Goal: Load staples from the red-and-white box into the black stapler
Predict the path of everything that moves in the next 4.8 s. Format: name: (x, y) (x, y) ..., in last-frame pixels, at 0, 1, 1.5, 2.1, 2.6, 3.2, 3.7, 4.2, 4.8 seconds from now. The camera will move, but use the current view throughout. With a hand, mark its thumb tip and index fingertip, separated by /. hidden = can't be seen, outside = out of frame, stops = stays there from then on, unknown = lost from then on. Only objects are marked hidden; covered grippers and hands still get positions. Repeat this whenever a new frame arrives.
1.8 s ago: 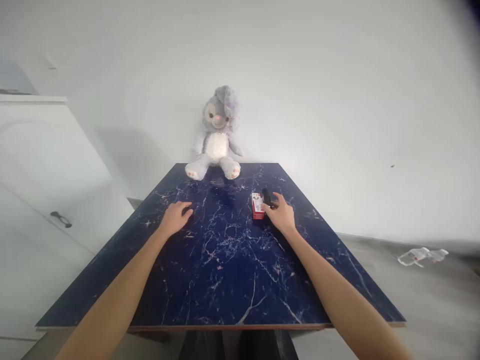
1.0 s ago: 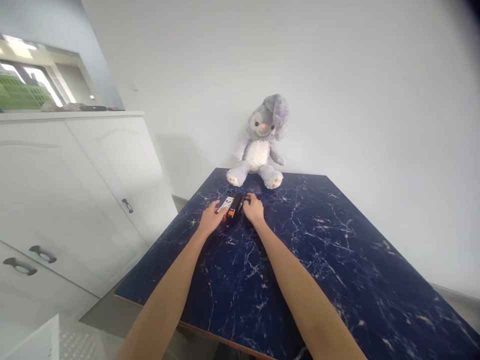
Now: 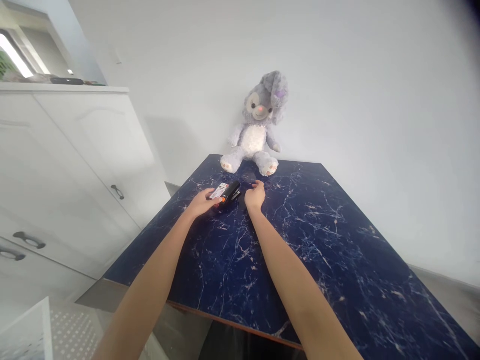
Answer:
red-and-white staple box: hidden (216, 200) (216, 200) (217, 198) (215, 190) (208, 190) (210, 190) (210, 190) (218, 186)
red-and-white staple box: (216, 194) (202, 188) (207, 195) hidden hidden hidden hidden hidden hidden
left hand: (221, 199)/(216, 189) (203, 187)/(201, 186) (203, 194)/(204, 192) (221, 204)/(220, 196) (205, 185)/(210, 190) (199, 185)/(205, 190) (199, 185)/(205, 188) (199, 185)/(205, 189) (209, 185)/(213, 185)
right hand: (254, 193)/(255, 182) (243, 195)/(239, 187) (245, 193)/(242, 181) (244, 195)/(239, 186) (242, 194)/(239, 184) (242, 188)/(237, 185) (245, 187)/(241, 186) (249, 187)/(243, 183) (256, 180)/(257, 179)

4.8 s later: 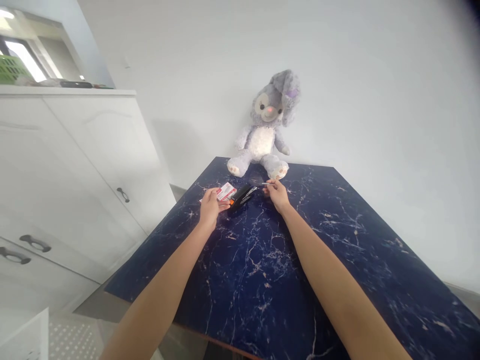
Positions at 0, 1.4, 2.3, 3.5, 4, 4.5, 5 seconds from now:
red-and-white staple box: (226, 191) (260, 215) (262, 218) (214, 188) (218, 198) (207, 199) (214, 200)
left hand: (216, 190)/(220, 189) (257, 216)/(255, 212) (263, 226)/(263, 210) (209, 194)/(211, 187) (224, 201)/(223, 191) (233, 207)/(231, 195) (210, 201)/(210, 196)
right hand: (266, 184)/(267, 183) (277, 210)/(274, 209) (272, 212)/(266, 211) (263, 225)/(258, 220) (257, 201)/(259, 188) (249, 201)/(248, 186) (267, 201)/(267, 192)

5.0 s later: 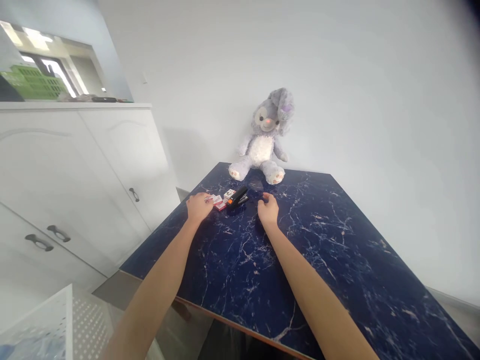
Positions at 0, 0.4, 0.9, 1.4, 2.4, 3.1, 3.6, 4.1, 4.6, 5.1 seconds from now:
black stapler with orange button: (239, 198) (239, 198) (239, 198) (239, 198) (239, 197) (283, 245) (284, 231) (281, 224) (287, 221) (287, 221)
red-and-white staple box: (215, 199) (208, 196) (208, 196) (207, 197) hidden (268, 229) (252, 236) (254, 236) (268, 236) (275, 226)
red-and-white staple box: hidden hidden hidden hidden hidden hidden (235, 244) (234, 242) (240, 242) (246, 241)
staple pack with white hang tab: (228, 195) (228, 195) (228, 195) (228, 195) hidden hidden (267, 222) (268, 214) stops
left hand: (211, 200)/(211, 195) (211, 194)/(209, 197) (221, 202)/(217, 198) (221, 200)/(212, 199) (234, 189)/(235, 189) (273, 239)/(274, 219) (259, 228)/(261, 215) (256, 246)/(257, 223) (261, 243)/(270, 232) (263, 225)/(270, 220)
right hand: (261, 201)/(262, 193) (271, 217)/(269, 209) (269, 219)/(266, 214) (268, 218)/(264, 216) (268, 217)/(263, 216) (289, 254)/(283, 241) (288, 239)/(294, 235) (289, 232)/(294, 214) (278, 252)/(269, 236) (281, 237)/(280, 223)

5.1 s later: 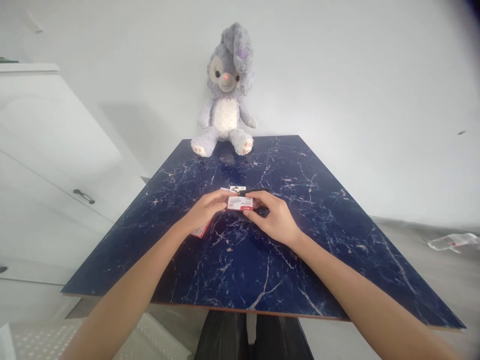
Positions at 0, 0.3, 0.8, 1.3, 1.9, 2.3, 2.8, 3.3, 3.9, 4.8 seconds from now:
red-and-white staple box: (240, 203) (240, 206) (242, 211) (244, 205) (244, 207) (237, 202) (231, 198) (224, 195) (230, 197) (229, 197)
left hand: (229, 205)/(237, 196) (231, 203)/(233, 195) (237, 213)/(245, 198) (233, 208)/(240, 195) (237, 210)/(241, 200) (231, 205)/(234, 197) (226, 200)/(228, 195) (214, 188)/(215, 184) (226, 195)/(225, 186) (226, 197)/(219, 192)
right hand: (248, 213)/(246, 199) (246, 220)/(242, 199) (244, 209)/(248, 209) (247, 204)/(246, 208) (246, 205)/(246, 208) (254, 196)/(250, 208) (259, 197)/(259, 193) (251, 210)/(247, 204) (252, 210)/(244, 205) (258, 201)/(258, 202)

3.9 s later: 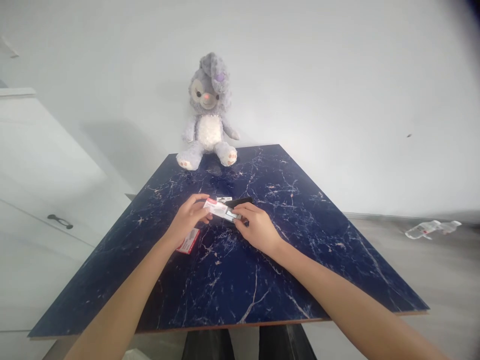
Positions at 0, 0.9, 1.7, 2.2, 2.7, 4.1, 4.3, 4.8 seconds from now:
red-and-white staple box: (216, 208) (214, 208) (215, 208) (219, 210) (223, 214) (231, 226) stops
left hand: (211, 207)/(211, 198) (211, 209)/(205, 204) (212, 210)/(205, 207) (216, 215)/(215, 206) (221, 220)/(220, 210) (219, 216)/(226, 207) stops
right hand: (238, 219)/(230, 215) (241, 210)/(241, 211) (241, 208)/(240, 205) (241, 207)/(242, 206) (236, 215)/(237, 213) (263, 209)/(265, 208) (274, 195)/(278, 197) (260, 207)/(256, 206)

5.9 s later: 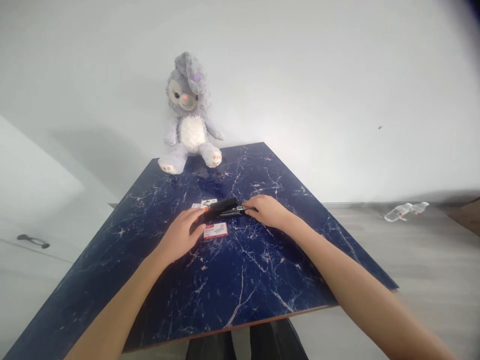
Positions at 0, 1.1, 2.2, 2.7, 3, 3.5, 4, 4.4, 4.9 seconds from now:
silver strip of staples: hidden hidden (247, 205) (242, 213) (242, 213) (243, 211) (240, 212) (244, 212) (244, 212)
right hand: (247, 210)/(242, 209) (246, 212)/(240, 186) (247, 209)/(246, 210) (246, 214)/(244, 213) (245, 214)/(243, 214) (246, 213)/(244, 212) (245, 213)/(243, 214) (245, 214)/(244, 214) (249, 215)/(245, 209)

